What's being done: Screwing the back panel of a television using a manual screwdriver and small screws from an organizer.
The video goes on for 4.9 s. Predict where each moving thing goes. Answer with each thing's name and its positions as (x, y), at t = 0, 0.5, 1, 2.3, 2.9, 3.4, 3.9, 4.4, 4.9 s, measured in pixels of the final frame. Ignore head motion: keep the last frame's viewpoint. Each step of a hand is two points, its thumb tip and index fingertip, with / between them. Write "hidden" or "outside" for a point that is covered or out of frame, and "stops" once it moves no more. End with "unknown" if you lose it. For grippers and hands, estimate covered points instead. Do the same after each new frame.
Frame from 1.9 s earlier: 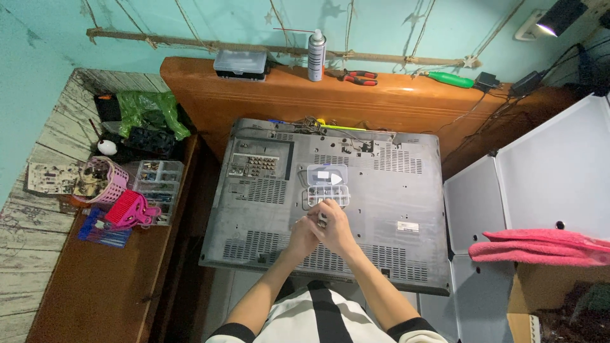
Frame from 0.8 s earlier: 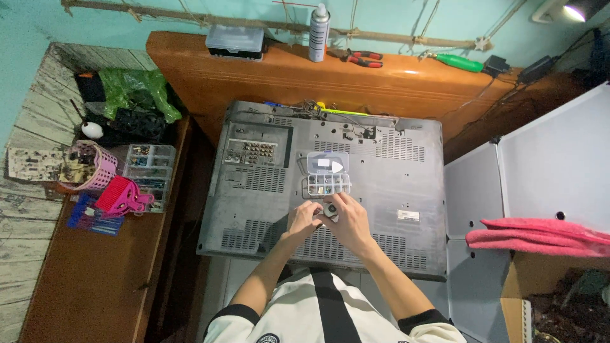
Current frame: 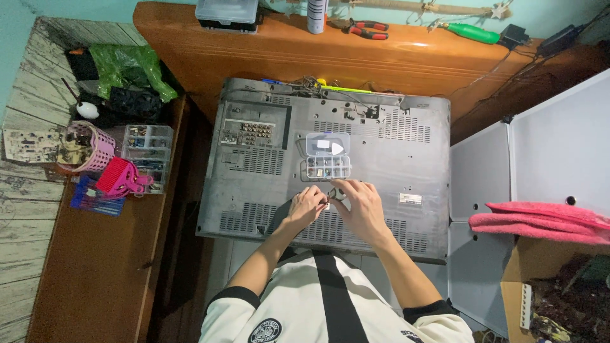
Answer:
red-handled screwdriver: (335, 194) (340, 199) (352, 197) (371, 197) (366, 200) (370, 200) (372, 202) stops
left hand: (326, 206)/(324, 203) (327, 206)/(326, 203) (326, 201)/(328, 199) (337, 158)/(338, 151) (339, 156)/(337, 152) (348, 160)/(347, 159) (346, 152)/(346, 153) (339, 175)/(331, 174) (329, 188)/(325, 189)
right hand: (331, 201)/(332, 184) (338, 208)/(336, 191) (353, 202)/(360, 183) (377, 218)/(377, 203) (374, 220)/(370, 204) (376, 217)/(374, 204) (379, 216)/(376, 205) (385, 217)/(376, 207) (381, 218)/(378, 210)

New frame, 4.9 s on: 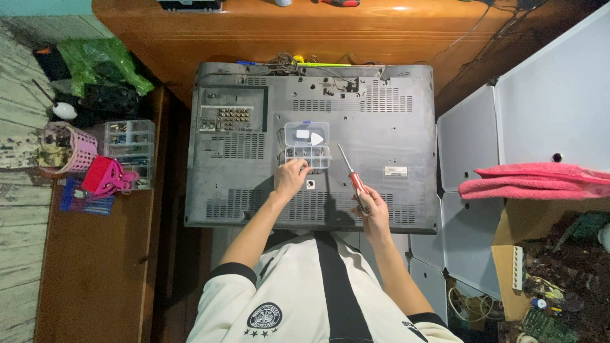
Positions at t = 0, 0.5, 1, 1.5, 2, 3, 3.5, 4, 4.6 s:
red-handled screwdriver: (355, 179) (351, 183) (365, 178) (361, 182) (349, 172) (305, 120) (304, 84) (306, 90) (303, 84)
small clear screw organizer with open lid: (307, 147) (315, 166) (337, 184) (316, 165) (302, 149) (293, 148) stops
left hand: (311, 168)/(306, 169) (318, 188)/(314, 190) (335, 207)/(330, 207) (317, 189)/(312, 189) (306, 170)/(300, 171) (281, 136)/(280, 136) (289, 96)/(288, 96) stops
right hand: (362, 193)/(360, 185) (358, 195)/(356, 188) (373, 190)/(369, 183) (367, 193)/(364, 185) (354, 187)/(355, 179) (307, 134)/(318, 123) (301, 88)/(311, 77) (295, 81)/(301, 71) (289, 73)/(296, 63)

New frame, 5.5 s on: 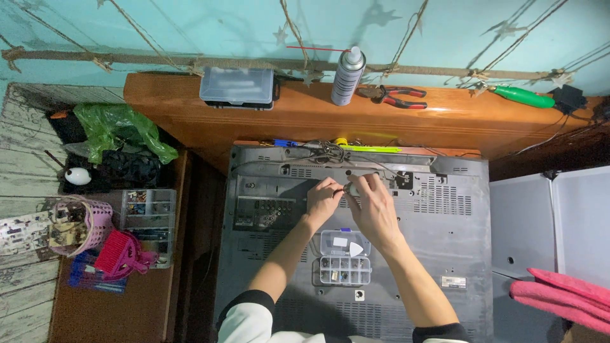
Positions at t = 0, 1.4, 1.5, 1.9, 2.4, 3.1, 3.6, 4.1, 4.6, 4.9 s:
red-handled screwdriver: (352, 190) (368, 188) (369, 190) (367, 191) (365, 192) (363, 191) (363, 192) (359, 195) (357, 197) (363, 190)
right hand: (345, 193)/(350, 180) (364, 193)/(380, 182) (365, 194)/(382, 183) (363, 196)/(379, 186) (362, 198)/(375, 186) (363, 197)/(371, 186) (364, 199)/(373, 188) (357, 202)/(360, 193) (353, 207)/(358, 195) (360, 195)/(371, 184)

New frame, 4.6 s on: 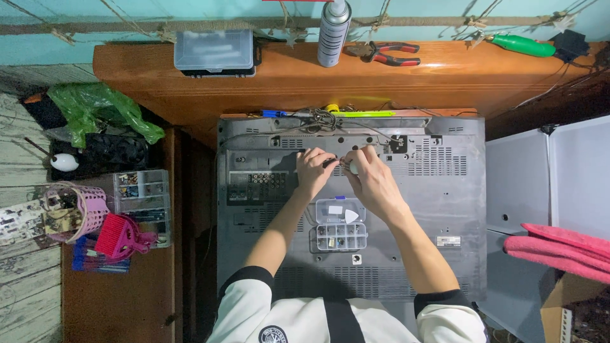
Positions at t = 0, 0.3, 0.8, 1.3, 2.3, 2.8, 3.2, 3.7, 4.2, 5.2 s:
red-handled screwdriver: (350, 164) (356, 156) (356, 156) (354, 158) (346, 158) (344, 155) (348, 151) (343, 155) (353, 145) (353, 151)
left hand: (338, 162)/(334, 158) (338, 162)/(333, 157) (338, 162)/(333, 158) (337, 162)/(333, 158) (341, 163)/(346, 149) (344, 161)/(351, 145) (345, 158)/(347, 150) (343, 161)/(340, 160) (341, 159)/(352, 143) (345, 160)/(353, 147)
right hand: (345, 173)/(349, 161) (352, 161)/(362, 148) (354, 162)/(366, 150) (350, 165)/(363, 152) (343, 164)/(351, 154) (338, 162)/(348, 150) (336, 141)/(343, 149) (332, 142)/(338, 161) (341, 130)/(344, 148) (338, 133)/(340, 147)

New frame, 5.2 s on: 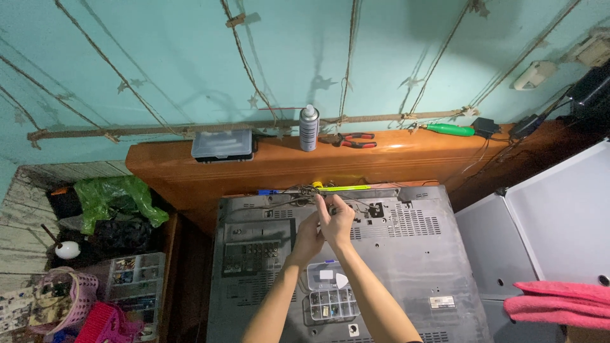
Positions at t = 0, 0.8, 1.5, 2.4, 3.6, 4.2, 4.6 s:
left hand: (327, 220)/(332, 209) (329, 228)/(331, 222) (326, 219)/(324, 222) (322, 223)/(320, 203) (332, 223)/(333, 212) (327, 223)/(333, 214) (331, 224)/(334, 219)
right hand: (319, 197)/(322, 209) (311, 203)/(323, 221) (310, 205)/(316, 213) (314, 216)/(325, 208) (319, 217)/(335, 208) (324, 217)/(330, 211) (324, 218)/(331, 219)

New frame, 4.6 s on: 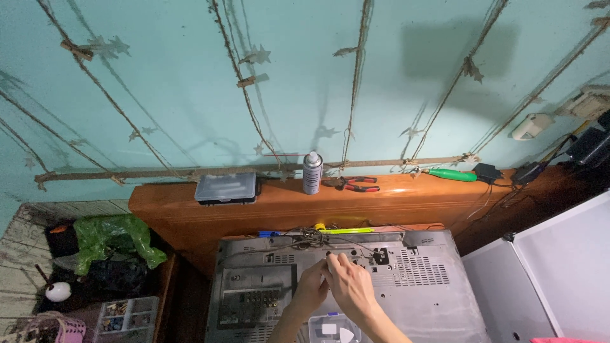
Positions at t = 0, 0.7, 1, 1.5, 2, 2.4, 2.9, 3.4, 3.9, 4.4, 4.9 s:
left hand: (332, 274)/(336, 269) (329, 272)/(329, 268) (328, 273)/(335, 265) (329, 269)/(333, 266) (329, 269)/(330, 259) (328, 266)/(332, 260) (332, 269)/(335, 260) (329, 269)/(333, 259) (325, 273)/(324, 267) (320, 272)/(328, 268) (326, 268)/(327, 259)
right hand: (325, 268)/(332, 269) (316, 264)/(329, 258) (333, 271)/(329, 261) (319, 267)/(329, 262) (313, 265)/(331, 258) (312, 271)/(332, 264) (328, 265)/(337, 264) (324, 269)/(328, 261) (318, 280)/(321, 266) (318, 276)/(323, 264) (322, 272)/(325, 254)

